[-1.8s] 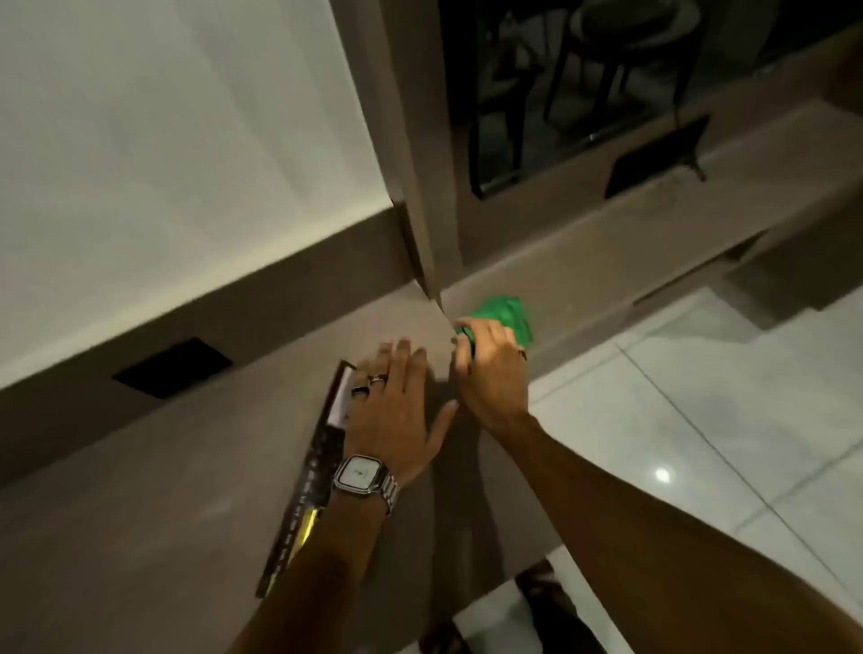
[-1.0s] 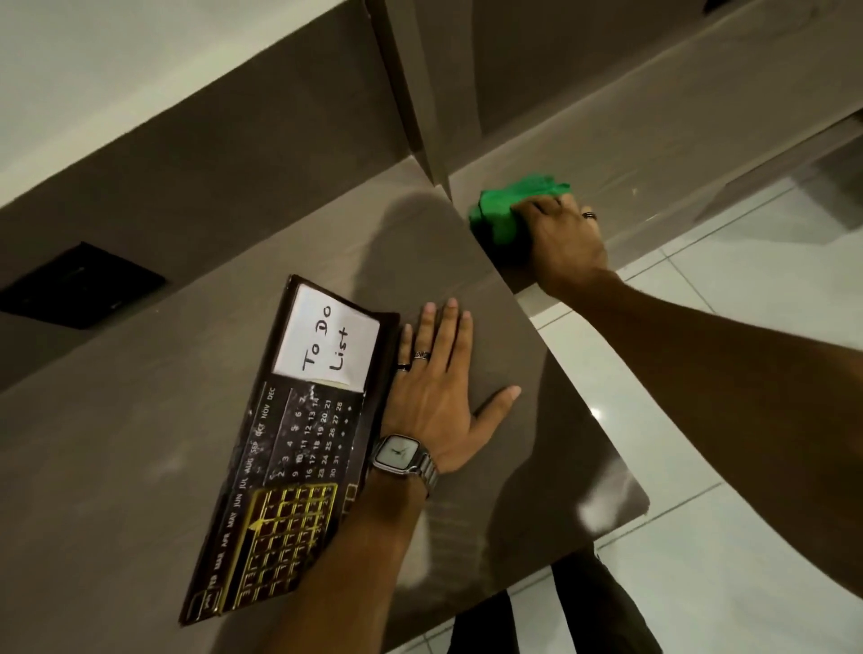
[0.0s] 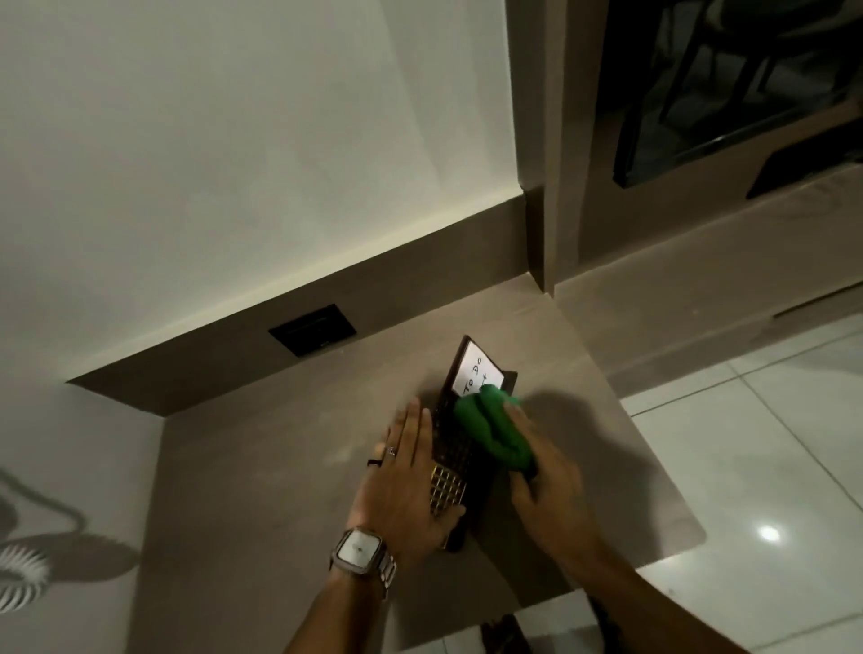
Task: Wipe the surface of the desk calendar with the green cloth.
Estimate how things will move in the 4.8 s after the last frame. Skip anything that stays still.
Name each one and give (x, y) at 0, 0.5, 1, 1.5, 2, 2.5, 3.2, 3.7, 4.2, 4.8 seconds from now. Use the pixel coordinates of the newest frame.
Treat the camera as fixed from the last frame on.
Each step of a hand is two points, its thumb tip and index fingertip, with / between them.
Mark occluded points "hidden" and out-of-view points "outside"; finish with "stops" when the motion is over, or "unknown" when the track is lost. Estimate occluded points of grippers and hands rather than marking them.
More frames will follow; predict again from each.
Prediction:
green cloth: (495, 427) (461, 438) (475, 445) (475, 479) (489, 458) (505, 414) (493, 429) (491, 449) (511, 394) (516, 366)
left hand: (469, 500)/(423, 405) (457, 525)/(421, 403) (455, 512)/(421, 403) (453, 514)/(420, 405) (455, 514)/(422, 403) (445, 519)/(416, 404) stops
right hand: (512, 469)/(507, 409) (473, 475)/(452, 426) (485, 474)/(461, 431) (485, 511)/(453, 471) (502, 485)/(471, 456) (511, 444)/(495, 408) (490, 473)/(474, 440) (490, 487)/(471, 459) (510, 424)/(494, 394) (531, 384)/(506, 359)

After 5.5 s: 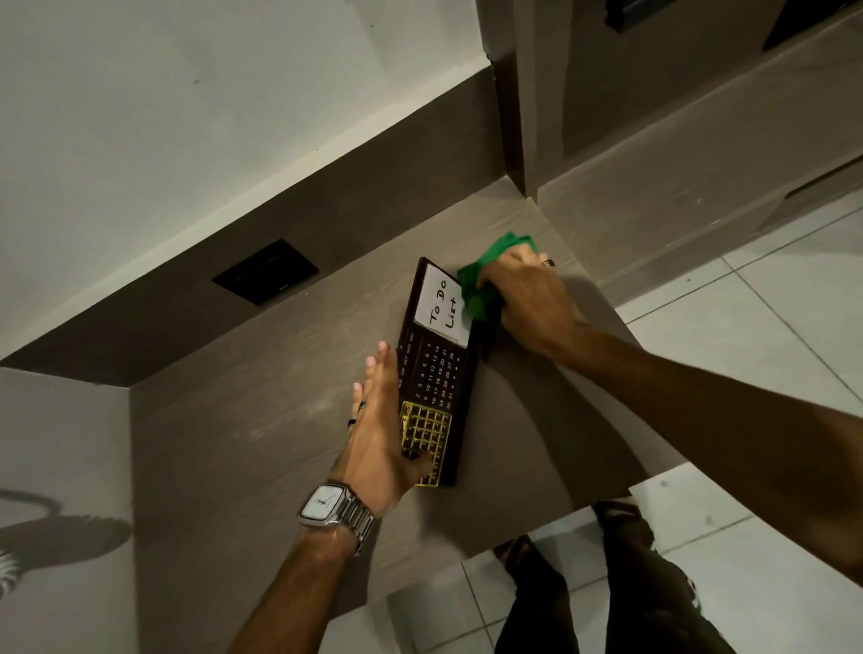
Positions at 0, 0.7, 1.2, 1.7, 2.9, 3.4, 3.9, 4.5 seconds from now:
green cloth: (492, 279) (490, 299) (459, 419) (440, 327) (387, 415) (384, 425) (413, 413) (422, 338)
dark desk calendar with to-do note: (436, 373) (434, 375) (435, 374) (427, 379) (421, 378) (422, 377) (424, 381) (421, 387)
left hand: (432, 460)/(381, 345) (431, 456)/(380, 346) (434, 451)/(386, 346) (406, 447)/(381, 358) (399, 470)/(405, 435) (399, 476)/(401, 435) (406, 478)/(415, 464) (410, 477)/(416, 457)
right hand: (509, 298)/(484, 279) (504, 322)/(478, 307) (496, 439)/(467, 419) (468, 363)/(437, 303) (422, 465)/(369, 429) (416, 472)/(361, 443) (437, 446)/(390, 418) (451, 373)/(402, 335)

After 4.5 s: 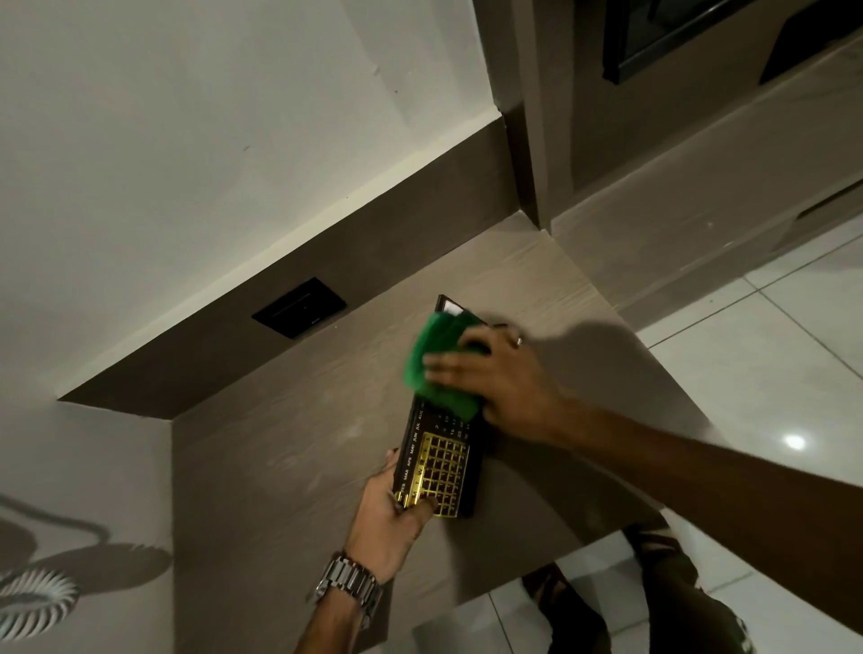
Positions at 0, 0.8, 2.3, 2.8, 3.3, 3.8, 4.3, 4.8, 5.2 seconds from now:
green cloth: (448, 364) (486, 382) (453, 375) (493, 375) (480, 412) (483, 441) (503, 333) (510, 317) (482, 458)
left hand: (440, 500)/(446, 479) (441, 494)/(449, 479) (441, 486)/(435, 454) (446, 481)/(435, 441) (444, 489)/(437, 458) (444, 488)/(447, 457) (442, 479)/(440, 447) (444, 481)/(451, 459) (442, 486)/(440, 443)
right hand: (476, 398)/(429, 362) (510, 422)/(476, 370) (462, 411)/(429, 362) (512, 420)/(476, 385) (505, 448)/(468, 418) (504, 469)/(473, 448) (539, 358)/(511, 328) (539, 345)/(510, 323) (511, 488)/(483, 482)

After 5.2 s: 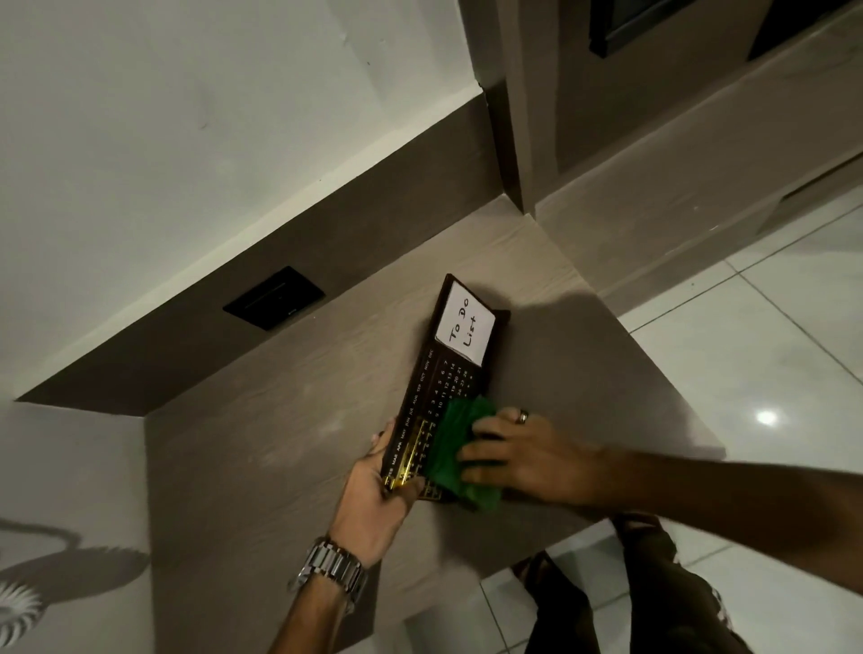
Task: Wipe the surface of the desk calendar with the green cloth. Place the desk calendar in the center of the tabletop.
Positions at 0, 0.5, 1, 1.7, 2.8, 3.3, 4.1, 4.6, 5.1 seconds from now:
green cloth: (465, 450) (466, 452) (471, 507) (604, 249) (595, 247) stops
dark desk calendar with to-do note: (442, 390) (432, 387) (433, 388) (425, 398) (428, 387) (426, 385) (368, 346) (352, 344) (349, 345)
left hand: (424, 482)/(422, 437) (423, 478)/(428, 458) (430, 455)/(374, 407) (593, 387)/(541, 333) (495, 356)/(431, 291) (391, 437)/(341, 404) (304, 387)/(305, 390) (286, 386)/(286, 391) (278, 385)/(261, 393)
right hand: (495, 480)/(467, 475) (488, 497)/(460, 478) (517, 531)/(466, 510) (633, 267)/(627, 221) (479, 332)/(457, 281) (477, 353)/(469, 307) (433, 349)/(447, 318) (421, 346)/(431, 317) (427, 344)/(431, 310)

